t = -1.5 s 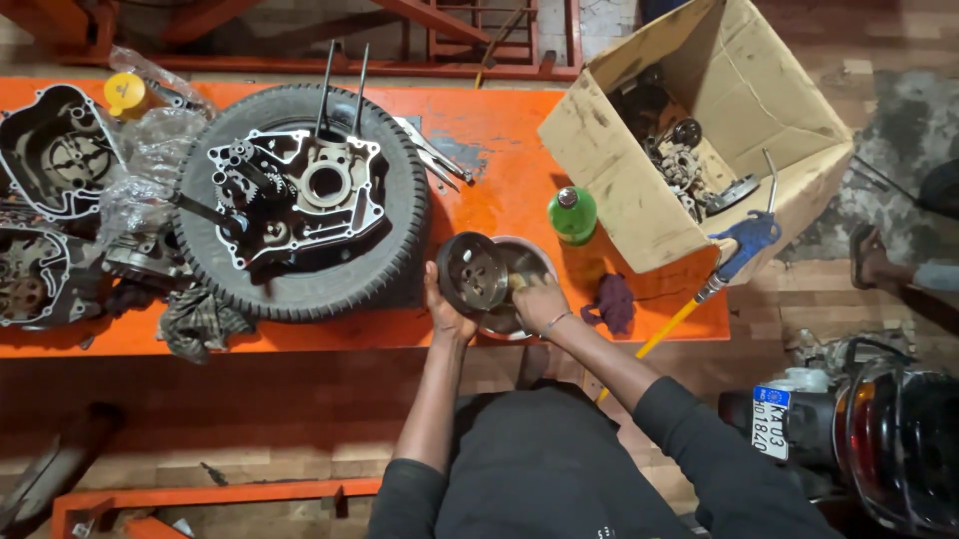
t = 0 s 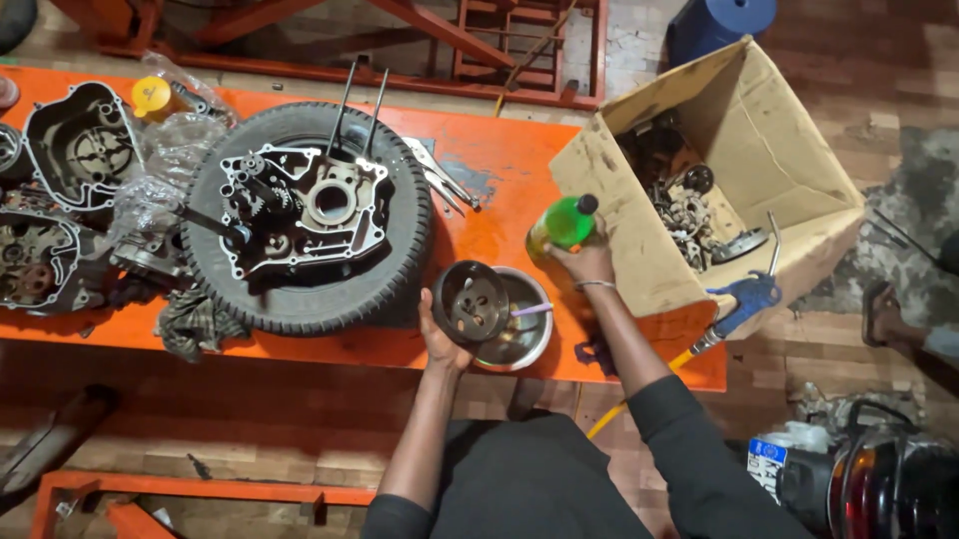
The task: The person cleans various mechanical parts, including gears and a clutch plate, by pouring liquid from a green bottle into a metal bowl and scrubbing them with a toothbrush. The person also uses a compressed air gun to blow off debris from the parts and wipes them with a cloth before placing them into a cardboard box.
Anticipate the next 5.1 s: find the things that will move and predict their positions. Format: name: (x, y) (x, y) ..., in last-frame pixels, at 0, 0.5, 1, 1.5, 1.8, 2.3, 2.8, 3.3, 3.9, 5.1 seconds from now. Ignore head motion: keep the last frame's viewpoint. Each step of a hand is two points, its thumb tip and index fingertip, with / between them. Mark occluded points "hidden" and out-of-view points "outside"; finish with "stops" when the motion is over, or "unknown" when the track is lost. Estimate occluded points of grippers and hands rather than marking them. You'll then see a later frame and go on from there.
round metal clutch drum with holes: (470, 302) (469, 295) (481, 289) (480, 285) (480, 283) (487, 290) (482, 294) (485, 293) (495, 293) (482, 273)
green and purple toothbrush: (527, 311) (533, 306) (528, 293) (476, 316) (479, 312) (482, 327) (532, 322) (517, 308) (555, 306) (538, 320)
left hand: (422, 290)/(468, 273) (429, 289)/(463, 271) (446, 275)/(476, 264) (430, 268)/(471, 262) (429, 273)/(472, 258) (433, 278)/(474, 263) (438, 272)/(481, 264) (458, 281)/(485, 265) (461, 295)/(492, 268) (431, 261)/(486, 245)
right hand: (546, 249)/(585, 213) (552, 314)/(545, 304) (555, 311)/(527, 284) (512, 336)/(489, 309) (507, 334)/(495, 310) (505, 358)/(487, 318) (552, 336)/(530, 302) (547, 347)/(527, 312) (553, 321)/(551, 289) (553, 348)/(555, 314)

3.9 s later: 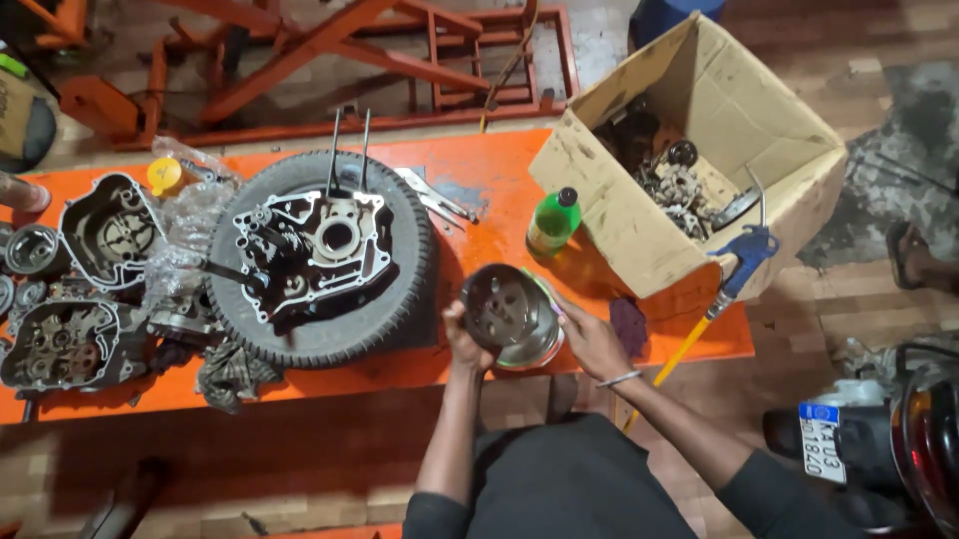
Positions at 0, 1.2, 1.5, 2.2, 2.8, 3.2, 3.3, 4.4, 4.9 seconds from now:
round metal clutch drum with holes: (499, 307) (484, 290) (487, 285) (503, 297) (510, 302) (503, 288) (498, 290) (519, 292) (512, 295)
green and purple toothbrush: (556, 305) (541, 320) (521, 324) (509, 272) (544, 261) (540, 281) (516, 311) (564, 279) (532, 303)
left hand: (467, 313)/(493, 284) (434, 286)/(483, 264) (436, 286)/(481, 261) (460, 289)/(483, 269) (487, 298)/(495, 281) (517, 303)/(502, 286) (516, 306)/(504, 293) (518, 314)/(509, 289) (513, 310)/(500, 292)
right hand: (559, 323)/(551, 293) (562, 348)/(558, 315) (543, 362)/(532, 328) (535, 304)/(510, 268) (550, 296)/(541, 296) (549, 325)/(544, 292) (544, 335)/(535, 300) (569, 328)/(568, 294) (555, 329)/(544, 299)

